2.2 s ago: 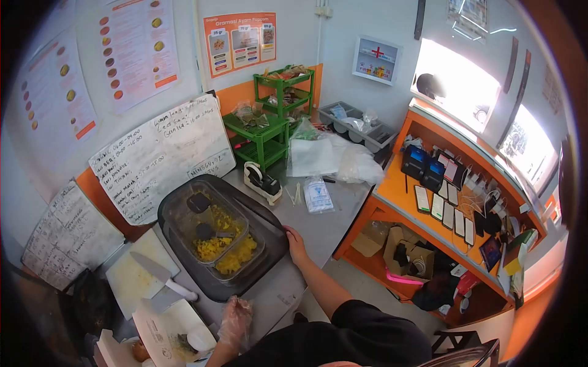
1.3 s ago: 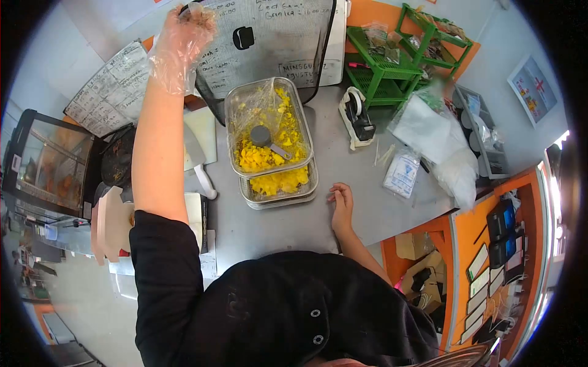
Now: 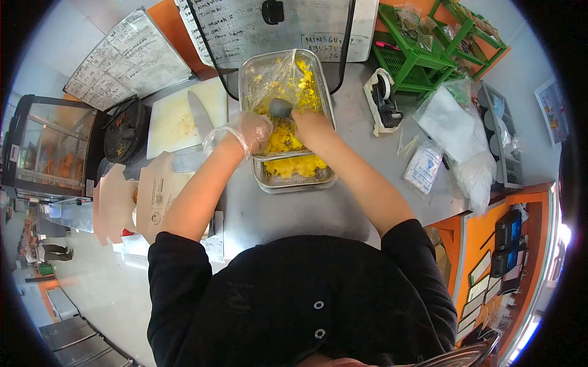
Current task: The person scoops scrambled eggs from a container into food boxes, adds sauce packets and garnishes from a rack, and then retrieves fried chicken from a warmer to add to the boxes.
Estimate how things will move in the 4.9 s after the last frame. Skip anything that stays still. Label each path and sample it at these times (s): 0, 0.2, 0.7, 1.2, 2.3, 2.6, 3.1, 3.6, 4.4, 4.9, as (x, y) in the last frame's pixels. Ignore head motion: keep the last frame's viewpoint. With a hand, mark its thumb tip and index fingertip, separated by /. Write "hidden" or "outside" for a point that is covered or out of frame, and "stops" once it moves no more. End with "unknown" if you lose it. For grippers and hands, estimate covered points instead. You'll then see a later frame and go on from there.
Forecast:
grey measuring scoop: (282, 109) (291, 104) (282, 134) (266, 142) (280, 140) (273, 146) (278, 139) (285, 128) (310, 121) (319, 121)
portion of scrambled egg: hidden hidden hidden hidden hidden hidden hidden (292, 122) (314, 117) (322, 116)
left hand: (261, 141)/(263, 132) (257, 140)/(265, 124) (255, 162)/(259, 126) (261, 165)/(254, 136) (269, 155)/(270, 149) (274, 154)/(275, 146) (288, 128)/(298, 117) (272, 104)/(276, 96) (267, 136)/(266, 137) (284, 127)/(282, 127)
right hand: (301, 126)/(299, 118) (311, 128)/(309, 118) (289, 153)/(289, 146) (273, 143)/(275, 143) (307, 135)/(305, 134) (311, 138)/(310, 133) (311, 135)/(307, 133) (316, 134)/(312, 133) (338, 132)/(332, 129) (344, 132)/(338, 129)

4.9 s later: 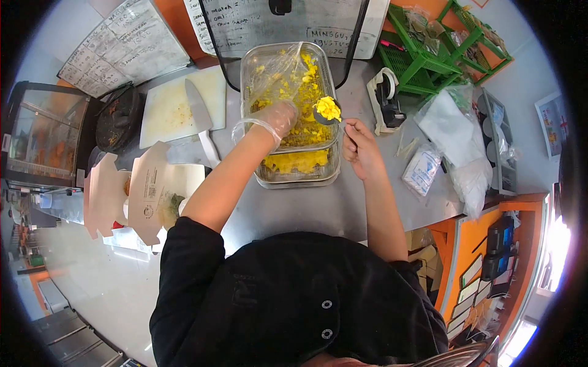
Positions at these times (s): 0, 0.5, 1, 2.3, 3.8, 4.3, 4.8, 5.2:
grey measuring scoop: (327, 113) (324, 119) (316, 113) (314, 121) (373, 121) (403, 246) (418, 278) (413, 212)
metal tray with egg scraps and plastic film: (288, 97) (288, 97) (288, 97) (288, 97) (297, 85) (332, 172) (374, 196) (384, 191)
portion of scrambled egg: (328, 108) (321, 109) (314, 109) (313, 117) (373, 117) (406, 247) (420, 283) (414, 209)
left hand: (286, 117)/(284, 117) (321, 116)/(325, 105) (261, 125)/(255, 118) (307, 118)/(316, 111) (251, 109)/(252, 103) (259, 165)/(262, 157) (326, 192)/(327, 184) (352, 196)/(345, 191)
right hand: (350, 126)/(344, 123) (333, 126)/(329, 124) (335, 126)/(330, 124) (329, 131)/(326, 129) (393, 145)/(387, 141) (449, 259)/(435, 245) (451, 290)/(443, 279) (418, 233)/(416, 227)

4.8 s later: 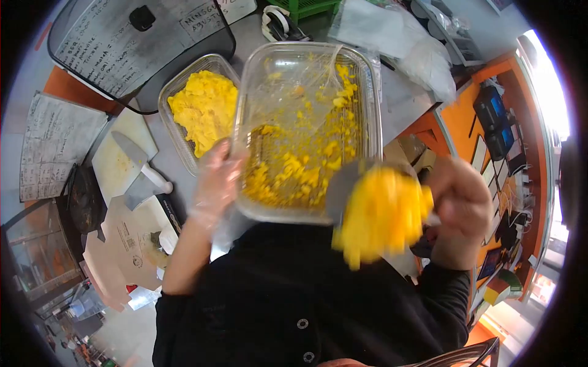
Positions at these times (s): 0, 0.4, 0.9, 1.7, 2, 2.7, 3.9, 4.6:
grey measuring scoop: (377, 206) (363, 125) (361, 134) (362, 135) (365, 137) (356, 128) (229, 155) (127, 277)
metal tray with egg scraps and plastic film: (308, 131) (328, 120) stops
red takeaway box with chicken and rice: (112, 271) (112, 271) (112, 271) (112, 271) (112, 271) (112, 271) (112, 271) (124, 266)
portion of scrambled egg: (384, 213) (364, 121) (362, 130) (364, 131) (367, 132) (354, 125) (183, 202) (115, 294)
left hand: (242, 157)/(241, 149) (288, 144)/(280, 143) (327, 143)/(318, 142) (318, 146)/(315, 142) (329, 136)/(329, 133) outside/(259, 365) outside (143, 287)/(139, 282)
right hand: (439, 204)/(420, 191) (383, 144)/(379, 140) (381, 152)/(375, 148) (382, 153)/(377, 149) (383, 154)/(379, 150) (376, 143)/(372, 140) (228, 221)/(220, 206) (126, 304)/(124, 300)

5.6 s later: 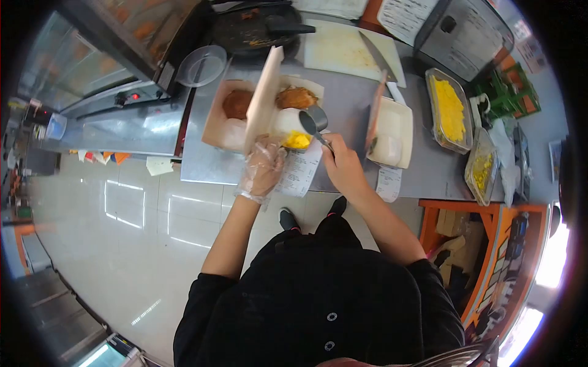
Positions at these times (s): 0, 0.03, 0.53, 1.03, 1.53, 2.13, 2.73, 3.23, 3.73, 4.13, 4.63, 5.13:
grey measuring scoop: (314, 121) (317, 120) (486, 180) (482, 162) (482, 162) (483, 160) (485, 131) (467, 120) (467, 115) (468, 116) (472, 135) (470, 135)
red takeaway box with chicken and rice: (292, 115) (294, 112) (312, 104) stops
left hand: (280, 155)/(279, 138) (280, 155)/(279, 138) (315, 167)/(299, 145) (455, 121)/(453, 99) (457, 127)/(461, 108) (467, 138)/(468, 132) (467, 145)/(467, 140) (468, 143)/(464, 136) (463, 137)/(461, 131) (462, 134)/(460, 127) (461, 137)/(459, 131) (462, 138)/(463, 132)
right hand: (327, 150)/(326, 138) (330, 149)/(330, 137) (481, 188)/(485, 185) (540, 271)/(544, 263) (523, 245)/(519, 246) (481, 172)/(483, 173) (486, 148)/(483, 148) (470, 137)/(468, 135) (469, 132)/(469, 131) (468, 133)/(468, 131) (480, 154)/(478, 148) (477, 151)/(474, 150)

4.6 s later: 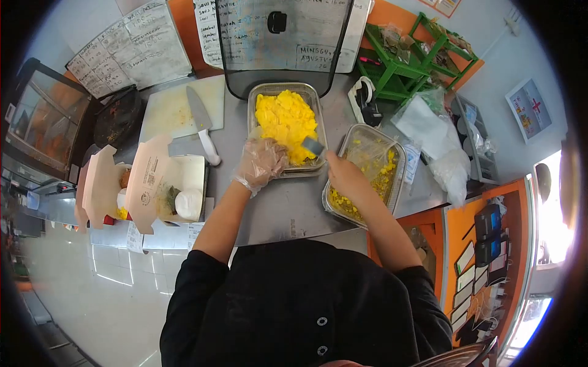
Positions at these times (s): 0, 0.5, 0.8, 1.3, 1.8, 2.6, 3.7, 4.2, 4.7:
grey measuring scoop: (313, 147) (303, 149) (301, 152) (300, 147) (301, 134) (292, 145) (289, 154) (304, 149) (323, 136)
portion of scrambled egg: hidden hidden hidden hidden hidden hidden (286, 149) (303, 143) (316, 132)
left hand: (282, 160)/(283, 151) (286, 159)/(289, 150) (283, 150)/(288, 133) (279, 147)/(281, 130) (268, 145)/(270, 123) (271, 144)/(269, 126) (297, 160)/(276, 129) (288, 159)/(275, 128) (193, 193)/(176, 165)
right hand: (333, 168)/(329, 160) (319, 167)/(319, 167) (314, 169)/(312, 165) (318, 157)/(315, 156) (319, 149)/(318, 147) (302, 156)/(301, 154) (300, 153)/(303, 154) (319, 152)/(319, 156) (338, 148)/(336, 145)

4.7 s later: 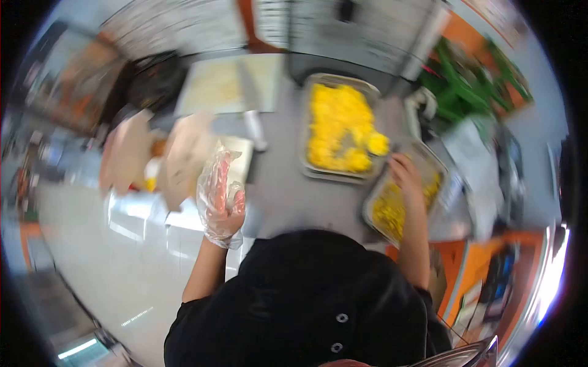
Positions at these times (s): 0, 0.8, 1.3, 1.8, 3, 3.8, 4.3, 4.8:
grey measuring scoop: (379, 145) (233, 100) (105, 163) (120, 173) (117, 177) (119, 168) (115, 166) (289, 165)
portion of scrambled egg: (377, 143) (209, 101) (108, 161) (121, 174) (126, 183) stops
left hand: (238, 189)/(224, 157) (121, 174)/(123, 168) (131, 194)/(123, 184) (126, 196)/(123, 186) (120, 199)/(112, 190) (117, 194)/(114, 186) (113, 192)/(113, 188) (102, 196)/(103, 187)
right hand: (392, 162)/(390, 157) (235, 141)/(242, 122) (110, 174)/(111, 172) (125, 180)/(125, 177) (126, 190)/(122, 183) (128, 182)/(126, 178) (124, 179)/(123, 174) (274, 203)/(281, 202)

